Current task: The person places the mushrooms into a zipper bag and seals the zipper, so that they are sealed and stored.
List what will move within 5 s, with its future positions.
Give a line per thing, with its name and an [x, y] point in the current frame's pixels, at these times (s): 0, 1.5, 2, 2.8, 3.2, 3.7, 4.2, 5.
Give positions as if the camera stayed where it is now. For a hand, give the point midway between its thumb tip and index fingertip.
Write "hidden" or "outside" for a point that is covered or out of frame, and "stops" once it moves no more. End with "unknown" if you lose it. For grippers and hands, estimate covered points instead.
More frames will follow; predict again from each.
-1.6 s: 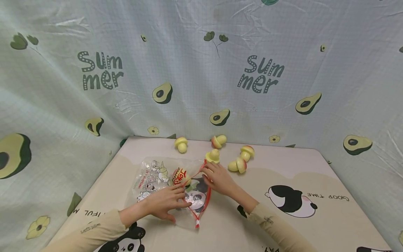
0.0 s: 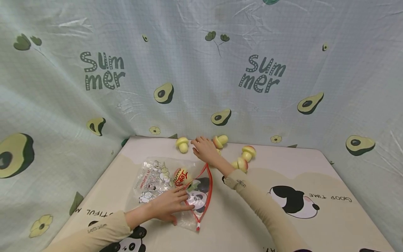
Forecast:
yellow toy mushroom with red cap: [183, 145] [183, 145] [181, 144] [183, 144] [187, 146] [189, 150] stops

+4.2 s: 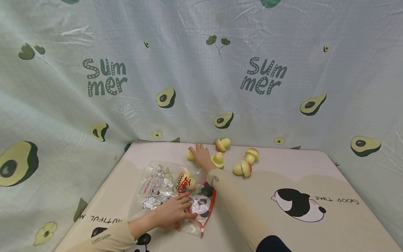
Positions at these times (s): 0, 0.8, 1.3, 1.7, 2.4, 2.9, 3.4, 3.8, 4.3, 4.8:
yellow toy mushroom with red cap: [193, 154] [193, 155] [193, 152] [192, 151] [194, 152] [194, 154] [197, 157] [199, 160] [202, 167] [206, 176]
right hand: [189, 154] [191, 157] [190, 155] [189, 155] [191, 155] [192, 157] [193, 160] [193, 164] [195, 171] [197, 177]

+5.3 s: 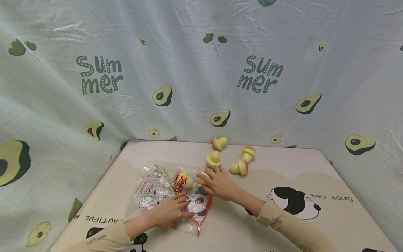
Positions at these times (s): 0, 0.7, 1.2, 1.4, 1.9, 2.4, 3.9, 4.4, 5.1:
yellow toy mushroom with red cap: [204, 179] [205, 186] [205, 188] [204, 191] [203, 192] [201, 194] [207, 197] stops
left hand: [184, 221] [184, 222] [184, 221] [184, 221] [184, 222] [183, 222] [186, 223] [190, 225] [192, 230]
right hand: [197, 181] [200, 188] [202, 193] [204, 196] [203, 197] [205, 198] [213, 204] [215, 207] [216, 210]

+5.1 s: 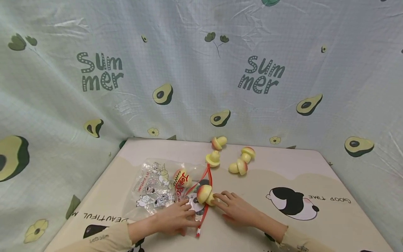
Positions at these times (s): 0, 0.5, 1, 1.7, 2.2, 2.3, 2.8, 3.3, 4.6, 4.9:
yellow toy mushroom with red cap: [206, 195] [204, 194] [201, 193] [198, 192] [198, 192] [198, 192] [197, 190] [196, 189] [192, 188] [193, 187]
left hand: [191, 230] [192, 231] [191, 231] [191, 232] [191, 232] [191, 232] [191, 231] [191, 231] [191, 227] [188, 220]
right hand: [214, 209] [211, 208] [208, 207] [205, 207] [208, 207] [208, 206] [206, 205] [204, 204] [197, 204] [196, 204]

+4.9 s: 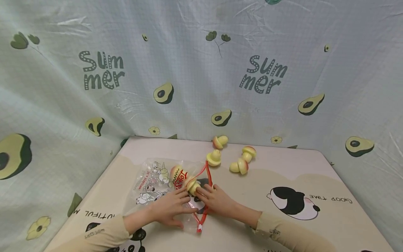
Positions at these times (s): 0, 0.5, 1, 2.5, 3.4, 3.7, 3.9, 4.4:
yellow toy mushroom with red cap: [193, 186] [193, 185] [190, 182] [187, 179] stops
yellow toy mushroom with red cap: [178, 174] [178, 173] [174, 171] [170, 168] stops
left hand: [188, 219] [185, 217] [184, 212] [183, 208] stops
right hand: [197, 203] [196, 202] [196, 201] [193, 198] [198, 198] [202, 194] [205, 192] [213, 189]

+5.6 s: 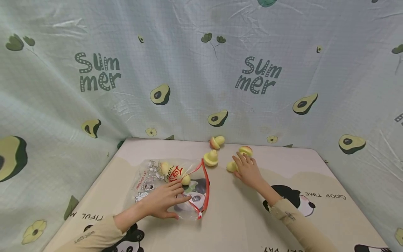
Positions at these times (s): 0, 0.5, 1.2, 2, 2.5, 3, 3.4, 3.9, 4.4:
yellow toy mushroom with red cap: [236, 167] [236, 166] [235, 166] [236, 167] [237, 168] [236, 170] [234, 172] [230, 177] [226, 178]
right hand: [230, 164] [229, 164] [229, 167] [229, 167] [229, 168] [228, 170] [226, 175] [222, 177] [218, 179]

